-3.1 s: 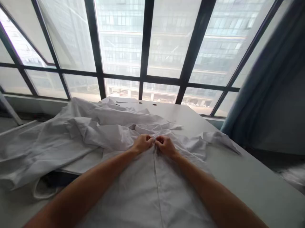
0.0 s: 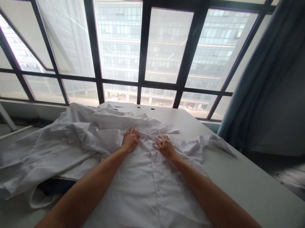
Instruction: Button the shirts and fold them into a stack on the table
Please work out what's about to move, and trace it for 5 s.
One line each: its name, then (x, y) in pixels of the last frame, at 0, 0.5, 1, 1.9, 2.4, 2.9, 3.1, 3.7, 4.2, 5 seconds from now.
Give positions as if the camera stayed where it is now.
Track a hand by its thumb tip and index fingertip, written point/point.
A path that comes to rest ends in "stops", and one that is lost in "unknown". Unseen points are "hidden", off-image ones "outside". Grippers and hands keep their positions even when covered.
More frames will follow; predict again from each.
white button-up shirt: (155, 181) (152, 168) (152, 169) (156, 172) (152, 192) (150, 174) (150, 164) (149, 165) (150, 180) (154, 200)
left hand: (138, 135)/(137, 129) (137, 129)/(137, 126) (119, 133)/(118, 134) (139, 153)/(140, 141) (128, 188)/(132, 170) (133, 135)/(142, 133) (135, 132)/(138, 134) (120, 124)/(119, 121) (87, 136)/(84, 133) (133, 130)/(144, 130)
right hand: (157, 140)/(156, 136) (157, 133)/(157, 133) (187, 147)/(188, 145) (173, 149)/(173, 139) (180, 178)/(181, 168) (164, 140)/(162, 133) (164, 133)/(162, 135) (159, 144)/(158, 136) (168, 153)/(168, 147) (171, 162)/(169, 157)

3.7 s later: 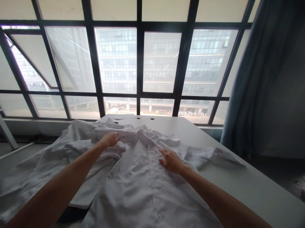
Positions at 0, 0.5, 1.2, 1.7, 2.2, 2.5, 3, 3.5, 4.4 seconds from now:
white button-up shirt: (151, 182) (154, 200) (157, 227) (157, 218) (155, 219) (156, 225) outside outside (154, 204)
left hand: (120, 139)/(119, 136) (87, 155)/(84, 152) (131, 148)/(143, 147) (133, 177)/(138, 165) (116, 163)/(118, 163) (117, 168)/(119, 164) (109, 163)/(113, 159) (111, 165)/(114, 163) (131, 138)/(131, 139)
right hand: (160, 159)/(158, 150) (170, 167)/(170, 160) (172, 179)/(170, 174) (167, 199)/(163, 176) (187, 187)/(177, 167) (176, 190)/(170, 186) (185, 225)/(182, 210) (187, 212)/(177, 201) outside/(184, 218)

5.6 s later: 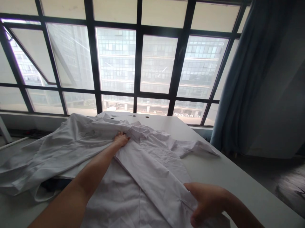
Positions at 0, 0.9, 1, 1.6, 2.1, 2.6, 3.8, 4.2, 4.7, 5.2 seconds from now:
white button-up shirt: (142, 182) (142, 176) (141, 178) (139, 180) (140, 181) (137, 185) (130, 201) (139, 193) stops
left hand: (129, 137)/(126, 136) (127, 131)/(125, 130) (132, 139)/(131, 135) (127, 149)/(125, 143) (123, 157)/(124, 149) (122, 160)/(123, 153) (112, 148)/(120, 148) (121, 186)/(118, 181) (115, 178)/(112, 172) (108, 175)/(110, 171)
right hand: (196, 227)/(182, 195) (152, 202)/(147, 178) (151, 202)/(146, 178) (149, 200)/(146, 177) (180, 145)/(179, 148) unknown

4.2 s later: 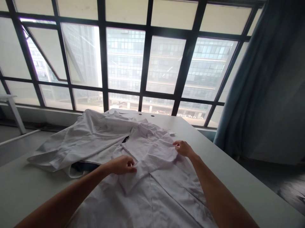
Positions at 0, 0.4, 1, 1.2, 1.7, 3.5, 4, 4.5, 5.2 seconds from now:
white button-up shirt: (150, 179) (150, 178) (150, 178) (150, 178) (150, 177) (152, 173) (150, 168) stops
left hand: (138, 170)/(133, 167) (135, 162)/(131, 158) (128, 160)/(128, 158) (127, 160)/(129, 155) (121, 167)/(125, 162) (141, 142)/(136, 141) (136, 136)/(135, 137) (142, 135)/(140, 135) (145, 140)/(142, 138)
right hand: (176, 147)/(172, 145) (179, 148)/(177, 145) (176, 151)/(175, 142) (178, 152)/(175, 143) (178, 150)/(175, 146) (172, 143)/(176, 146) (174, 139)/(175, 142) (175, 138)/(175, 137) (172, 141)/(173, 137)

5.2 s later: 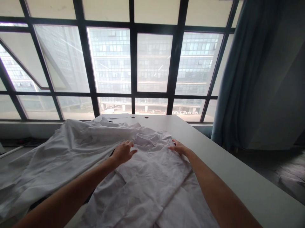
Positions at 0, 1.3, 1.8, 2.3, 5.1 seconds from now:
white button-up shirt: (148, 185) (145, 193) (144, 187) (148, 179) (161, 192)
left hand: (136, 150)/(133, 148) outside/(131, 193) (129, 169)/(128, 171) (134, 139)/(132, 140) (158, 196)/(149, 199)
right hand: (169, 147)/(170, 140) (161, 149)/(162, 143) (165, 143)/(167, 140) (168, 143)/(169, 142) (186, 176)/(180, 169)

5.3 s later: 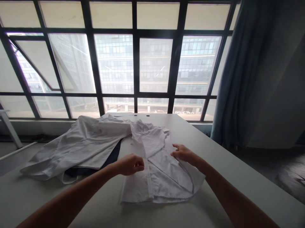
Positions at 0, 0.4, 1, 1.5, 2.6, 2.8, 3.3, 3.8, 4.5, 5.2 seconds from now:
white button-up shirt: (155, 168) (149, 165) (148, 167) (145, 174) (147, 165) stops
left hand: (146, 170)/(143, 171) (142, 184)/(149, 166) (141, 209)/(151, 174) (138, 154)/(142, 151) (134, 136)/(134, 137) (143, 143)/(141, 144) (144, 147)/(143, 143) (138, 137)/(137, 134) (162, 147)/(159, 148) (159, 142)/(157, 135)
right hand: (171, 155)/(167, 148) (150, 169)/(147, 165) (150, 169)/(148, 162) (146, 174)/(147, 171) (142, 181)/(139, 167) (142, 182)/(139, 168) (142, 184)/(139, 169) (142, 186)/(138, 168) (143, 180)/(140, 168) (143, 180)/(140, 170)

